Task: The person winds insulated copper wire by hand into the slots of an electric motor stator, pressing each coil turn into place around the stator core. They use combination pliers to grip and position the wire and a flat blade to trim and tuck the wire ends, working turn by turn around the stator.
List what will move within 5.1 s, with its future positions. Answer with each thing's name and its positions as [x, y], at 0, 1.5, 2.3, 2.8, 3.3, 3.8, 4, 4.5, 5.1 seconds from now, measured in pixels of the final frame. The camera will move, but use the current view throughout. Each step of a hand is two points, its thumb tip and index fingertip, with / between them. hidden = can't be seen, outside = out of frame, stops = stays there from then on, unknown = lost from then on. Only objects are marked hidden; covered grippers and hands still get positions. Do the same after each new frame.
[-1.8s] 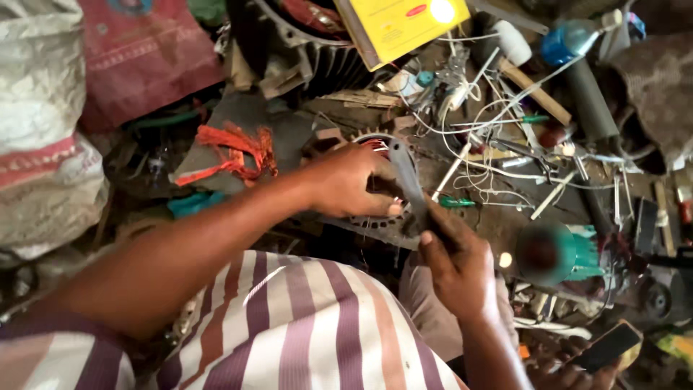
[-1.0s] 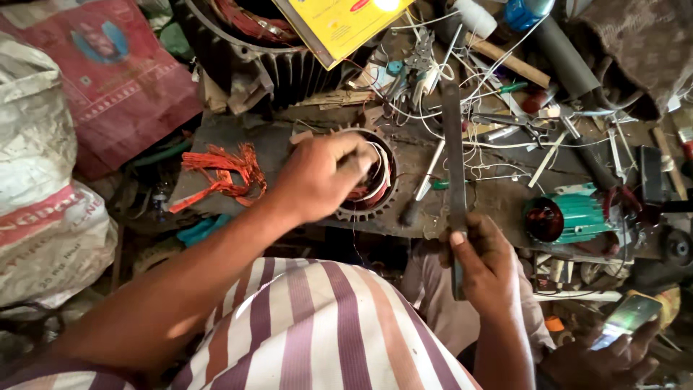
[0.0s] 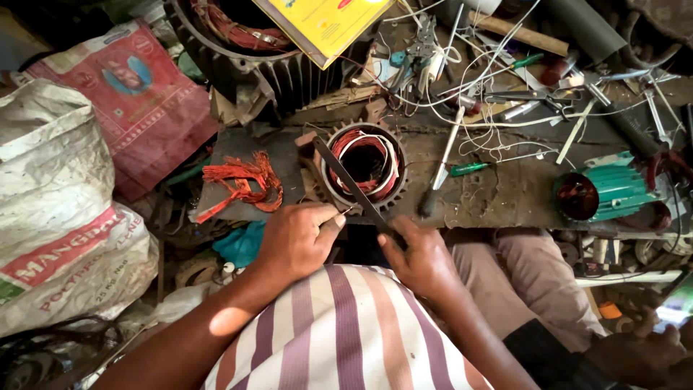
flat steel hacksaw blade: [360, 195] [391, 188] [407, 171] [422, 172] [416, 174] [393, 194] [401, 199] [412, 185] [397, 180]
left hand: [343, 219]/[335, 223] [392, 236]/[386, 230] [388, 213]/[384, 208] [397, 205]/[387, 203] [388, 219]/[390, 210] [397, 225]/[399, 211] [398, 224]/[401, 210] [397, 221]/[399, 212] [406, 203]/[404, 197]
right hand: [381, 239]/[391, 230] [411, 232]/[411, 210] [395, 210]/[396, 206] [428, 195]/[408, 190] [443, 201]/[434, 177] [414, 214]/[410, 186] [413, 219]/[408, 188] [436, 211]/[432, 183] [416, 207]/[417, 178]

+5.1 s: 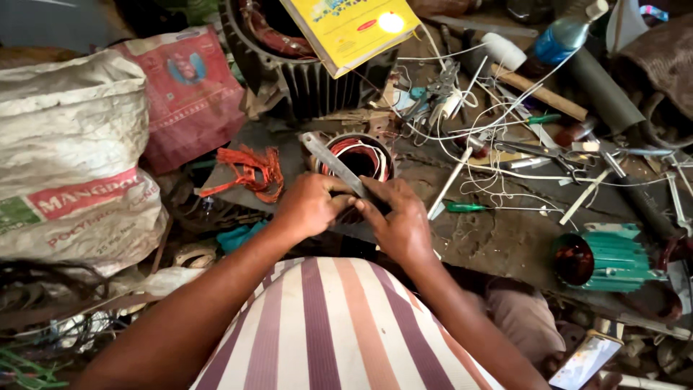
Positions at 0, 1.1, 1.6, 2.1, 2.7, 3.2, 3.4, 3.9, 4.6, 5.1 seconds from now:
flat steel hacksaw blade: [346, 175] [339, 182] [379, 155] [360, 189] [360, 200] [338, 220] [348, 208] [330, 193] [327, 202] [414, 156]
left hand: [353, 201]/[354, 197] [343, 205]/[340, 202] [341, 203]/[340, 199] [341, 205]/[343, 202] [343, 209]/[344, 204] [345, 210]/[344, 206] [341, 208]/[344, 202] [330, 203]/[338, 196] [317, 194]/[325, 193] [322, 190]/[327, 188]
right hand: [359, 205]/[366, 178] [348, 206]/[354, 183] [396, 207]/[407, 174] [379, 229]/[386, 203] [368, 235]/[375, 226] [362, 245]/[365, 233] [362, 235]/[367, 227] [343, 217]/[346, 204] [333, 234]/[350, 211] [401, 182]/[418, 166]

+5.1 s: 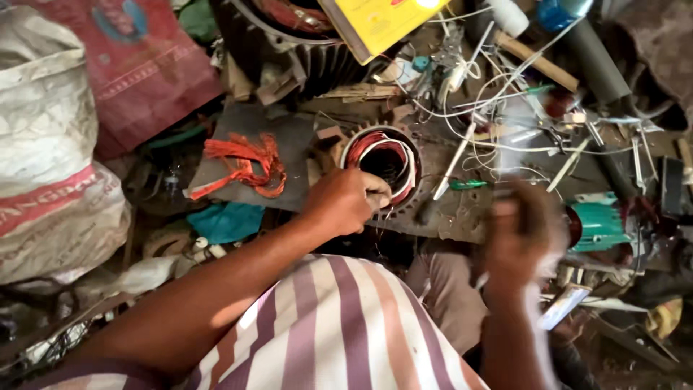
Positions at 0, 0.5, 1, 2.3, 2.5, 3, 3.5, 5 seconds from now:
flat steel hacksaw blade: [507, 168] [449, 170] [487, 137] [401, 217] [408, 195] [398, 200] [395, 220] [392, 199]
left hand: [389, 199]/[390, 195] [367, 203]/[381, 209] [380, 195]/[386, 195] [375, 200]/[382, 204] [382, 195]/[378, 198] [370, 200]/[376, 196] [373, 204]/[383, 203] [375, 202]/[383, 197]
right hand: [495, 198]/[507, 177] [458, 201]/[447, 189] [413, 215]/[371, 200] [410, 228]/[407, 198] [399, 218]/[415, 181] [392, 219]/[407, 200] [396, 244]/[403, 232] [380, 218]/[401, 189]

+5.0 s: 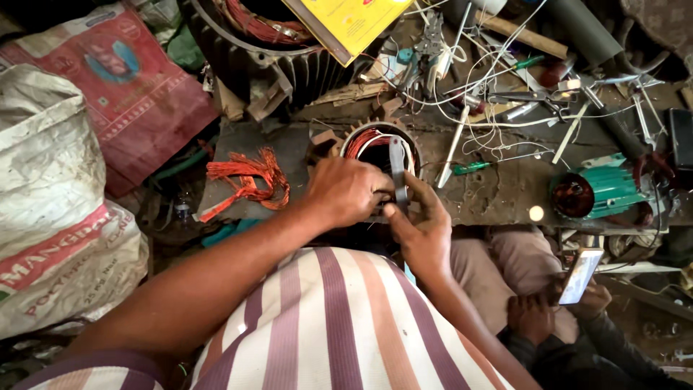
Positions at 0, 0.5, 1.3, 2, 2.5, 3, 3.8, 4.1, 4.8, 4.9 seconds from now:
flat steel hacksaw blade: [401, 190] [478, 181] [449, 176] [469, 182] [418, 206] [396, 185] [399, 203] [407, 195] [396, 177] [395, 180]
left hand: [384, 194]/[391, 188] [381, 197]/[390, 192] [384, 200]/[393, 195] [390, 190]/[394, 185] [385, 192]/[392, 189] [379, 196]/[377, 185] [378, 194]/[393, 187] [380, 191]/[385, 185] [384, 198]/[390, 190] [384, 197]/[388, 194]
right hand: [391, 210]/[408, 178] [457, 208]/[478, 173] [436, 204]/[456, 178] [468, 202]/[477, 184] [411, 216]/[413, 202] [402, 206]/[403, 186] [407, 223]/[414, 199] [408, 206]/[416, 188] [387, 205]/[403, 176] [387, 199]/[399, 175]

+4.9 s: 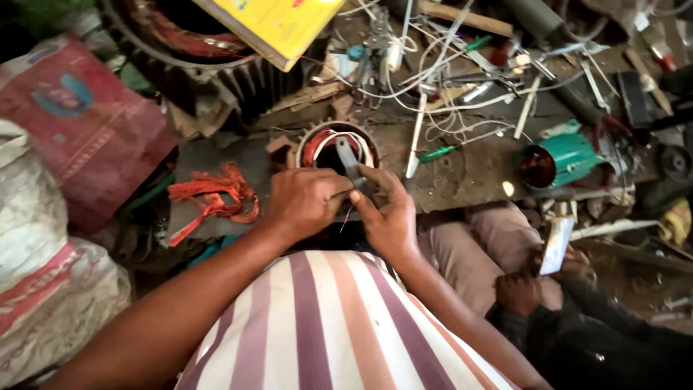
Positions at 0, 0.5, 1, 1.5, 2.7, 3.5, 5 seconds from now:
flat steel hacksaw blade: [355, 173] [381, 180] [420, 161] [442, 177] [417, 184] [385, 185] [364, 203]
left hand: [345, 192]/[349, 188] [343, 193]/[353, 189] [348, 194]/[356, 191] [349, 196]/[352, 189] [338, 187]/[372, 173] [336, 197]/[331, 194] [343, 197]/[353, 182]
right hand: [350, 194]/[359, 168] [372, 209]/[388, 168] [409, 193]/[419, 163] [432, 196]/[442, 171] [418, 195]/[422, 176] [386, 198]/[389, 172] [370, 217]/[370, 203]

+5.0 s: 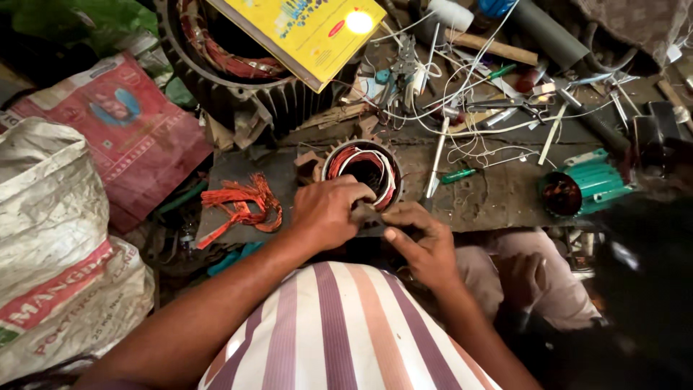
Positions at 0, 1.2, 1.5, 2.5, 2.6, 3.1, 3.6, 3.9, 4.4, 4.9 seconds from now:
flat steel hacksaw blade: [381, 220] [387, 218] [432, 210] [376, 194] [397, 195] [382, 226] [376, 210] [370, 199] [472, 189] [372, 194]
left hand: [361, 213]/[372, 199] [376, 197]/[367, 200] [370, 197]/[376, 172] [364, 205]/[368, 201] [365, 205]/[368, 200] [355, 206]/[366, 197] [355, 204]/[364, 195] [351, 202]/[346, 194] [364, 198]/[363, 194] [360, 207]/[358, 201]
right hand: [387, 233]/[387, 220] [397, 220]/[377, 214] [436, 205]/[432, 195] [374, 210]/[385, 184] [391, 220]/[405, 191] [381, 230]/[388, 225] [378, 218]/[382, 205] [370, 212]/[375, 197] [449, 209]/[460, 195] [369, 219]/[381, 206]

